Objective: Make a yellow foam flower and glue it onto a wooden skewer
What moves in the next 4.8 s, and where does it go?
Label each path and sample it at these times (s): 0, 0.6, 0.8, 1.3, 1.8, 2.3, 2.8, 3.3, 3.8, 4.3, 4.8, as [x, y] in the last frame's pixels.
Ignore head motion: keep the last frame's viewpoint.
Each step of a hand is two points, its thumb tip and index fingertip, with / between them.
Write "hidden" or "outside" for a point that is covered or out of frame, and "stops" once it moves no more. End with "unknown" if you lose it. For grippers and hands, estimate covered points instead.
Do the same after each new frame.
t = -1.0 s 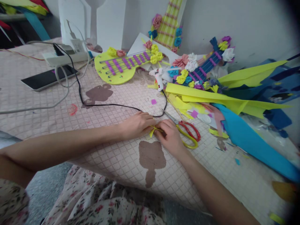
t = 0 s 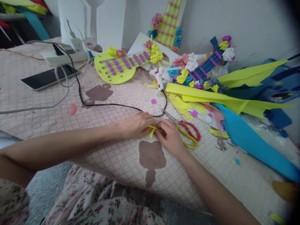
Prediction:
wooden skewer: hidden hidden hidden hidden hidden hidden hidden [185, 118] [194, 125] [178, 125] [186, 121]
right hand: [156, 130]/[156, 132] [156, 129]/[156, 132] [156, 130]/[156, 132] [156, 130]/[156, 132] [156, 129]/[157, 132] [157, 129]/[157, 132] [166, 123]/[163, 123] [182, 115]/[182, 116] [191, 125]/[192, 126] [181, 126]/[184, 129] [182, 131]/[189, 128]

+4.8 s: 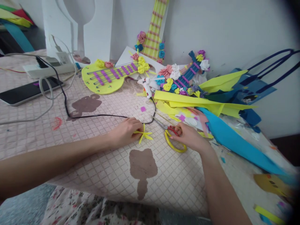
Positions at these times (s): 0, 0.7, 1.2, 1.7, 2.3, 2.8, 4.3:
wooden skewer: [174, 126] [185, 117] [150, 132] [149, 137] [152, 142] [154, 144] [154, 142]
scissors with red and yellow handles: [171, 133] [179, 124] stops
right hand: [171, 136]/[177, 133] [183, 122]/[184, 119] [151, 137]/[150, 136] [156, 138]/[150, 138] [153, 144]/[148, 141] [146, 143]/[144, 143] [149, 142]/[146, 143]

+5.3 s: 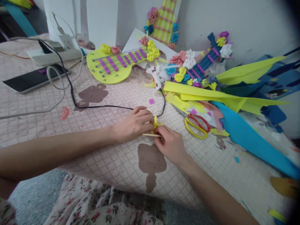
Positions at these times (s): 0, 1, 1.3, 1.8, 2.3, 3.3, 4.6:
wooden skewer: [165, 136] [168, 135] [171, 135] stops
right hand: [159, 136]/[155, 136] [160, 134]/[161, 136] [159, 134]/[159, 135] [159, 134]/[158, 133] [159, 135]/[159, 135] [158, 134]/[157, 135] [158, 134]/[156, 134]

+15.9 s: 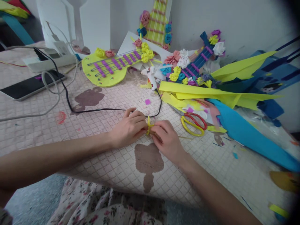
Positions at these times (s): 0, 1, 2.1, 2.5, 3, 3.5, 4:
right hand: [152, 133]/[149, 133] [152, 133]/[150, 135] [152, 133]/[151, 134] [153, 132]/[150, 133] [149, 134]/[152, 141] [147, 138]/[150, 142] [151, 133]/[152, 134]

